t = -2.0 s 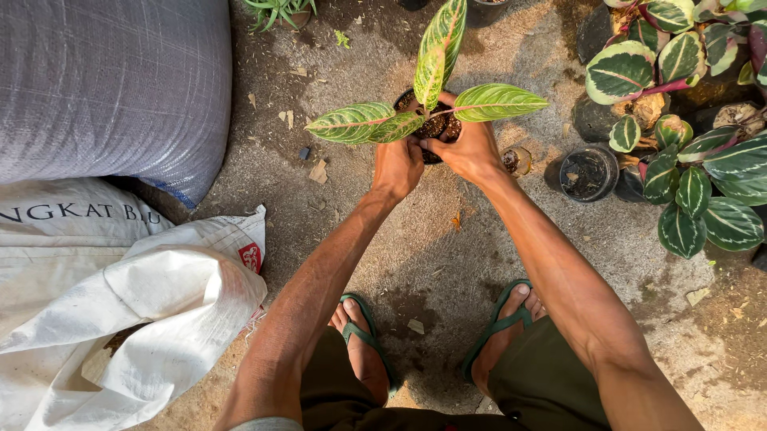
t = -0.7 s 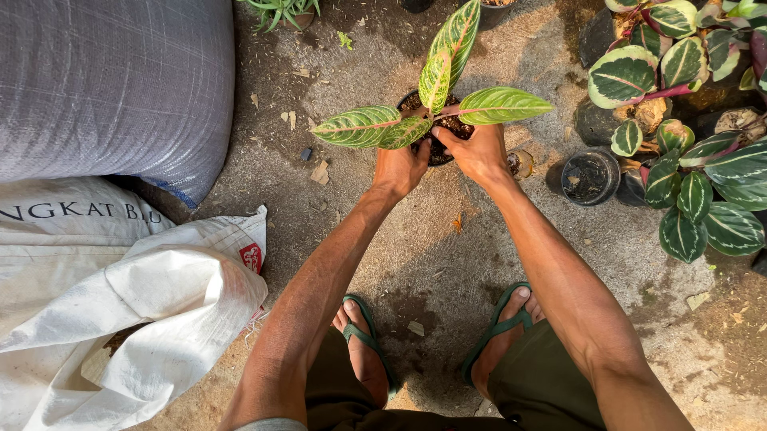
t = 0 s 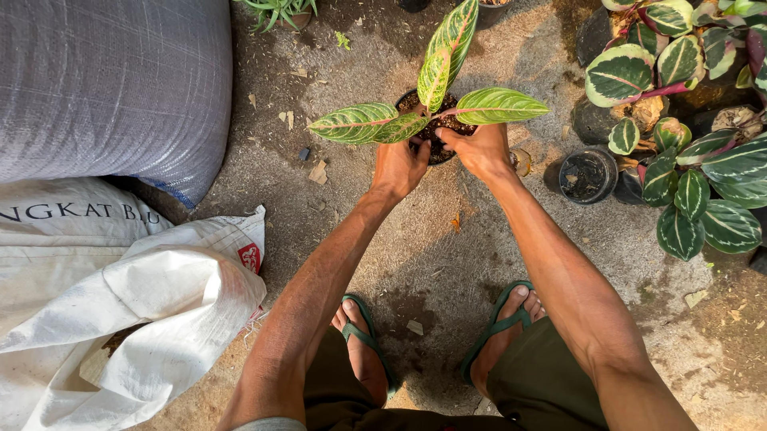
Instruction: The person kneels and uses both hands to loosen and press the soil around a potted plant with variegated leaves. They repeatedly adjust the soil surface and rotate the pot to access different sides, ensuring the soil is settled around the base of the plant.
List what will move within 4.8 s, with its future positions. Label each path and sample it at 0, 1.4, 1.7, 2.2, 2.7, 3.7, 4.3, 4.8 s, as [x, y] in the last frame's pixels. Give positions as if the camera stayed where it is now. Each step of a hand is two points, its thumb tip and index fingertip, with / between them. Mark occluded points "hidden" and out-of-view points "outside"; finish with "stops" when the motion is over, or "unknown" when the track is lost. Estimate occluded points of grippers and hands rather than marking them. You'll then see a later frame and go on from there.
left hand: [425, 146]/[422, 106] [383, 138]/[386, 132] [381, 127]/[382, 114] [396, 153]/[388, 135] [422, 165]/[411, 151] [420, 159]/[420, 153] [395, 139]/[383, 121] [410, 137]/[396, 101]
right hand: [441, 132]/[447, 116] [504, 123]/[504, 109] [467, 118]/[464, 110] [457, 139]/[463, 130] [457, 148]/[464, 108] [491, 120]/[503, 97] [473, 123]/[484, 108] [482, 126]/[482, 113]

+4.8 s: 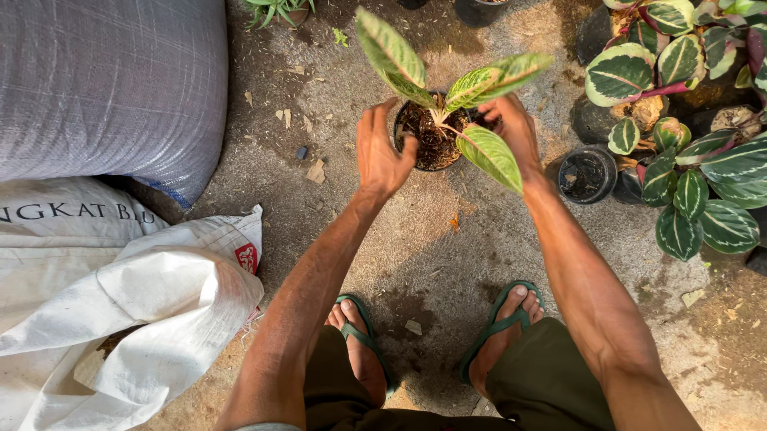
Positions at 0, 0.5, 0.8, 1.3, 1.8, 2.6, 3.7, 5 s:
left hand: [407, 135]/[392, 99] [426, 132]/[415, 109] [428, 127]/[420, 116] [432, 121]/[430, 113] [426, 141]/[424, 122] [427, 143]/[424, 116] [425, 144]/[422, 119] [420, 144]/[423, 118]
right hand: [478, 124]/[478, 112] [437, 143]/[427, 105] [444, 144]/[436, 120] [437, 142]/[434, 109] [481, 125]/[481, 113] [445, 150]/[442, 115] [441, 136]/[433, 111] [445, 142]/[439, 121]

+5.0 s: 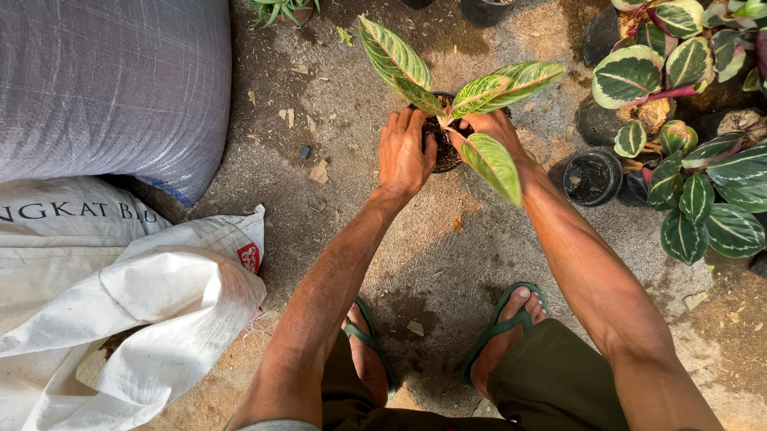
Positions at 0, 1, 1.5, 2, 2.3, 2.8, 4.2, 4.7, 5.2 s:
left hand: [424, 141]/[428, 115] [400, 137]/[399, 134] [422, 137]/[423, 127] [429, 137]/[429, 117] [429, 140]/[429, 121] [428, 143]/[427, 122] [426, 142]/[424, 121] [430, 148]/[428, 129] [434, 149]/[426, 128]
right hand: [450, 140]/[444, 118] [429, 164]/[431, 137] [437, 164]/[437, 135] [442, 163]/[443, 137] [447, 159]/[454, 133] [442, 161]/[447, 135] [459, 145]/[461, 118] [458, 134]/[467, 113] [451, 150]/[461, 127]

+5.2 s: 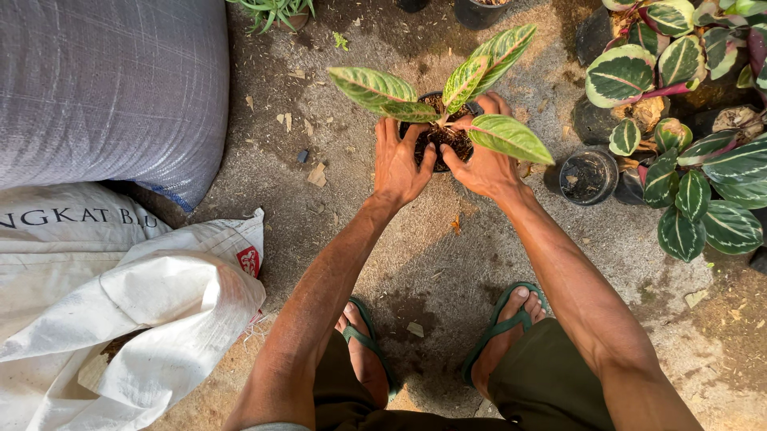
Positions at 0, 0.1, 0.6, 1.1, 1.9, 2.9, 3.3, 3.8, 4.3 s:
black pot with variegated plant: [439, 129] [438, 129] [437, 126] [442, 105] [461, 91] stops
left hand: [430, 150]/[422, 129] [430, 150]/[421, 131] [409, 135]/[394, 125] [395, 109]/[396, 105] [418, 103]/[408, 86] [410, 107]/[406, 93] [408, 107]/[410, 95] [403, 99]/[416, 97] [409, 102]/[425, 97]
right hand: [447, 150]/[457, 128] [454, 145]/[462, 130] [472, 130]/[475, 122] [487, 111]/[493, 100] [450, 121]/[461, 105] [459, 109]/[473, 97] [467, 109]/[477, 110] [505, 113]/[500, 100] [450, 132]/[458, 105]

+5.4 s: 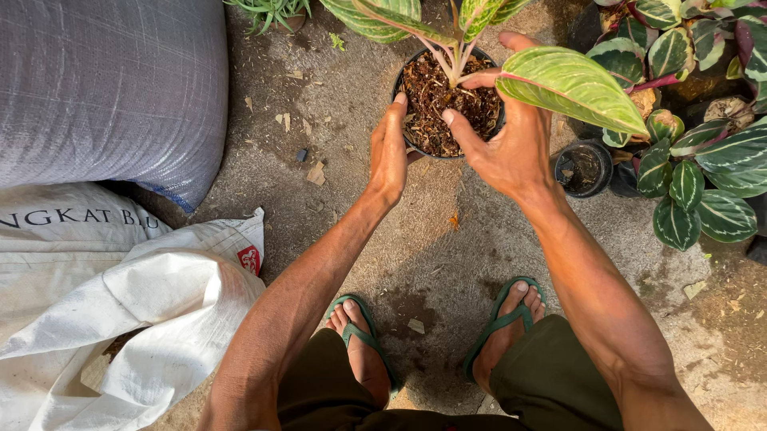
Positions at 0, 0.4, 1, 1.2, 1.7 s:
black pot with variegated plant: [449, 97] [448, 99] [425, 105] [413, 107] [379, 92]
left hand: [397, 103]/[400, 101] [397, 105]/[398, 103] [378, 110]/[383, 112] [375, 112]/[373, 111] [381, 138]/[388, 150]
right hand: [451, 115]/[471, 87] [449, 113]/[466, 89] [461, 119]/[459, 111] [446, 118]/[448, 99] [410, 91]/[408, 76]

